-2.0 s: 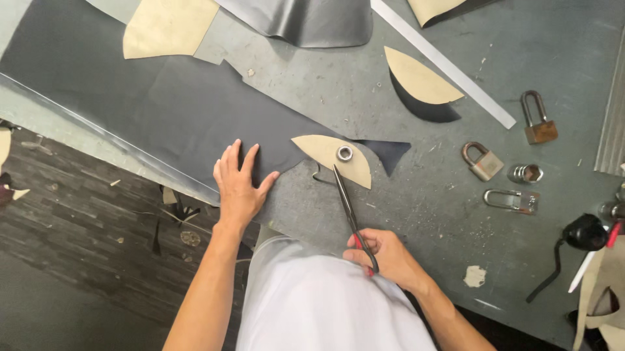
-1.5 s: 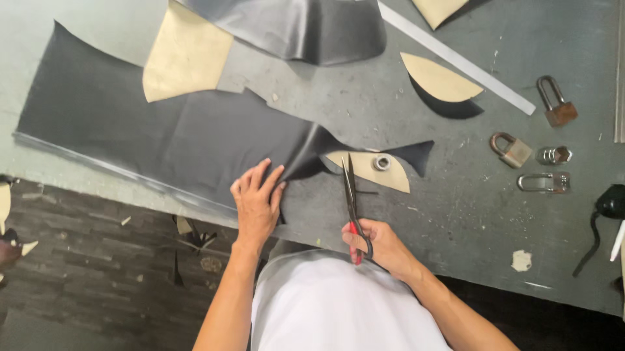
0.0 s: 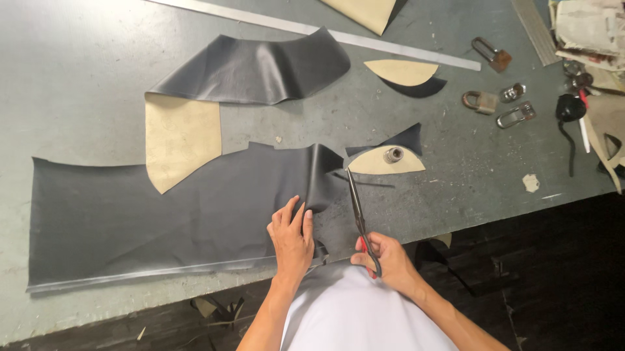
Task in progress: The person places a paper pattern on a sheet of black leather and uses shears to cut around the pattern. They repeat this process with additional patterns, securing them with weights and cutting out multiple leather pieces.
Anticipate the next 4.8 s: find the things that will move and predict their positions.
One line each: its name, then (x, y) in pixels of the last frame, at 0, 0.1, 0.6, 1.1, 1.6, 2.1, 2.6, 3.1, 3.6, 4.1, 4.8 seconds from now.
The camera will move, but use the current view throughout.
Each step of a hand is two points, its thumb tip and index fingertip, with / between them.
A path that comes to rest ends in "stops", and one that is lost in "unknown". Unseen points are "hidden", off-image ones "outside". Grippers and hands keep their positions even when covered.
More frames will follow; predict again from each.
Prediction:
red and black handled shears: (360, 223) (371, 225) (437, 217) (496, 170) (504, 161) stops
large black leather sheet: (181, 219) (181, 218) (192, 215) (216, 211) stops
beige leaf-shaped pattern: (385, 162) (385, 162) (385, 162) (385, 162) (385, 162) (385, 162) (376, 166) (386, 92) (398, 70) stops
metal socket weight: (394, 154) (394, 154) (394, 154) (394, 154) (394, 154) (427, 123) (449, 126) stops
triangular black leather scrap: (407, 138) (407, 138) (407, 138) (401, 139) (376, 199) hidden hidden hidden hidden hidden hidden
beige leaf-shaped pattern: (401, 72) (401, 72) (401, 72) (401, 72) (401, 72) (401, 72) (401, 72) (401, 72) (401, 72) (401, 72) (383, 66)
left hand: (310, 215)/(305, 205) (310, 213)/(305, 203) (348, 164)/(348, 153) (366, 145)/(365, 140) (404, 229)/(401, 227) (395, 215)/(378, 198) (393, 226)/(385, 206) (390, 231)/(385, 210) stops
right hand: (350, 259)/(359, 254) (359, 259)/(367, 254) (423, 249)/(440, 224) (488, 204)/(501, 170) (424, 149)/(414, 126) (416, 135)/(411, 124) (376, 165)/(373, 144) (390, 90)/(388, 81) (402, 90)/(401, 78) (403, 86)/(401, 76) (409, 87)/(411, 82)

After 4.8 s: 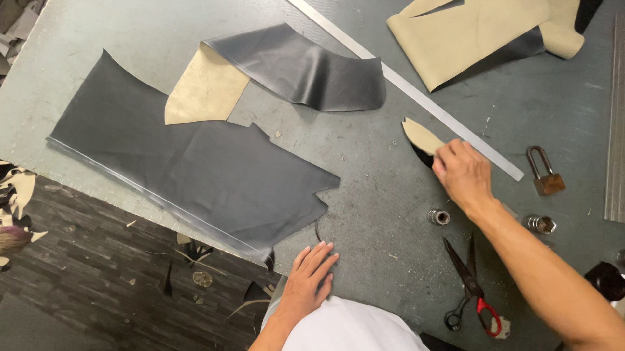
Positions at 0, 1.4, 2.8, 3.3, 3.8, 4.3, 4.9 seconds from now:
large black leather sheet: (193, 166) (193, 166) (257, 175) (254, 179) (249, 177) (256, 196) (268, 202)
beige leaf-shaped pattern: (426, 139) (437, 153) stops
beige leaf-shaped pattern: (415, 125) (441, 136) stops
thin curled leather strip: hidden hidden (388, 252) (416, 293) (430, 285) stops
left hand: (330, 276)/(337, 256) (326, 280)/(340, 265) (251, 185)/(252, 163) (244, 193)/(245, 172) (245, 190)/(243, 168) (255, 203)/(253, 180) (251, 171)/(247, 148)
right hand: (434, 158)/(438, 155) (356, 191)/(358, 174) (376, 279)/(382, 265) (483, 349)/(491, 326) (341, 246)/(348, 217) (335, 267)/(349, 238) (379, 266)/(403, 248)

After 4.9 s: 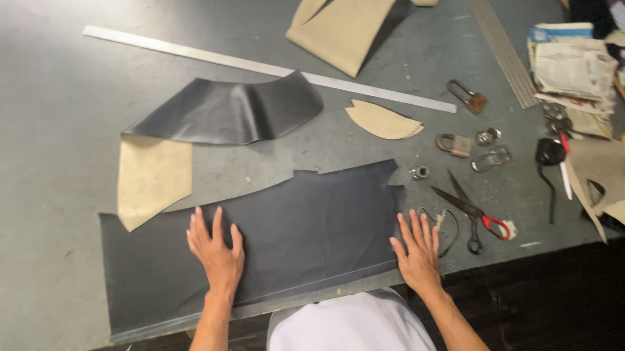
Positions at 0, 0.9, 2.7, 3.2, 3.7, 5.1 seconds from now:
folded beige leather with black backing: (340, 31) (340, 31) (340, 31) (340, 31) (336, 23) (388, 128)
left hand: (235, 227)/(220, 209) (245, 130)/(224, 93) (279, 177)/(255, 172) unknown
right hand: (392, 240)/(400, 214) (390, 234)/(401, 208) (511, 77)/(502, 73) (420, 49)/(414, 45) (360, 19)/(368, 1) (444, 87)/(430, 85)

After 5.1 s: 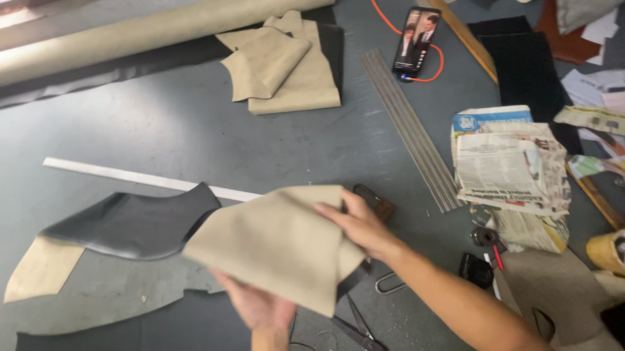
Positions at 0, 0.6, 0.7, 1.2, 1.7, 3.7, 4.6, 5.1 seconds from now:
folded beige leather with black backing: (283, 244) (419, 150) (425, 145) (389, 151) (407, 153) stops
left hand: (210, 268)/(246, 229) (265, 256)/(286, 238) (263, 261)/(283, 243) (248, 309)/(236, 303) (253, 298)/(237, 292) (237, 291)/(227, 282) outside outside
right hand: (322, 209)/(318, 201) (431, 144)/(422, 135) (430, 142)/(422, 130) (402, 144)/(403, 133) (443, 148)/(483, 127) outside outside (271, 329)/(272, 294)

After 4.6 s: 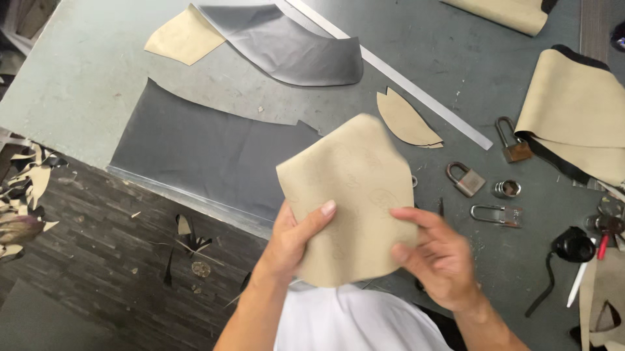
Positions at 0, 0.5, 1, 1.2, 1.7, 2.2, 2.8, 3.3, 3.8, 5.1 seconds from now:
long beige pattern with pointed corner: (347, 200) (305, 219) (255, 170) (256, 170) (261, 170) (246, 171) (251, 173) (250, 174) (252, 172) (258, 167)
left hand: (325, 210)/(337, 184) (259, 246)/(286, 227) (229, 166)/(216, 134) (260, 192)/(237, 161) (270, 198)/(246, 165) (250, 201)/(233, 164) (236, 196)/(216, 172) (227, 201)/(201, 184) (230, 200)/(204, 183) (251, 195)/(224, 173)
right hand: (400, 245)/(402, 205) (392, 179)/(391, 160) (363, 206)/(372, 194) (364, 205)/(369, 195) (365, 219)/(367, 203) (316, 247)/(319, 217) (317, 250)/(320, 220) (318, 249)/(320, 219) (317, 248)/(320, 218) (320, 242)/(323, 213)

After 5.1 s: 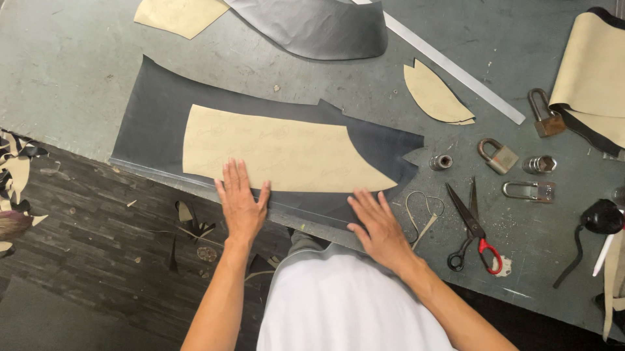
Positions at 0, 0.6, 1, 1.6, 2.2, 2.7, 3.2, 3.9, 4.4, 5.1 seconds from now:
long beige pattern with pointed corner: (276, 151) (246, 165) (223, 150) (213, 150) (218, 150) (216, 150) (211, 150) (215, 145) stops
left hand: (269, 182)/(238, 159) (234, 180)/(200, 158) (211, 160)/(174, 138) (178, 158)/(130, 169) (178, 157)/(146, 145) (143, 143)/(120, 134) (143, 143)/(122, 133) (141, 142)/(126, 132) (142, 139)/(126, 129) (151, 138)/(130, 126)
right hand: (350, 227)/(350, 197) (358, 217)/(354, 201) (387, 216)/(384, 200) (382, 214)/(380, 200) (368, 209)/(365, 195) (283, 217)/(280, 190) stops

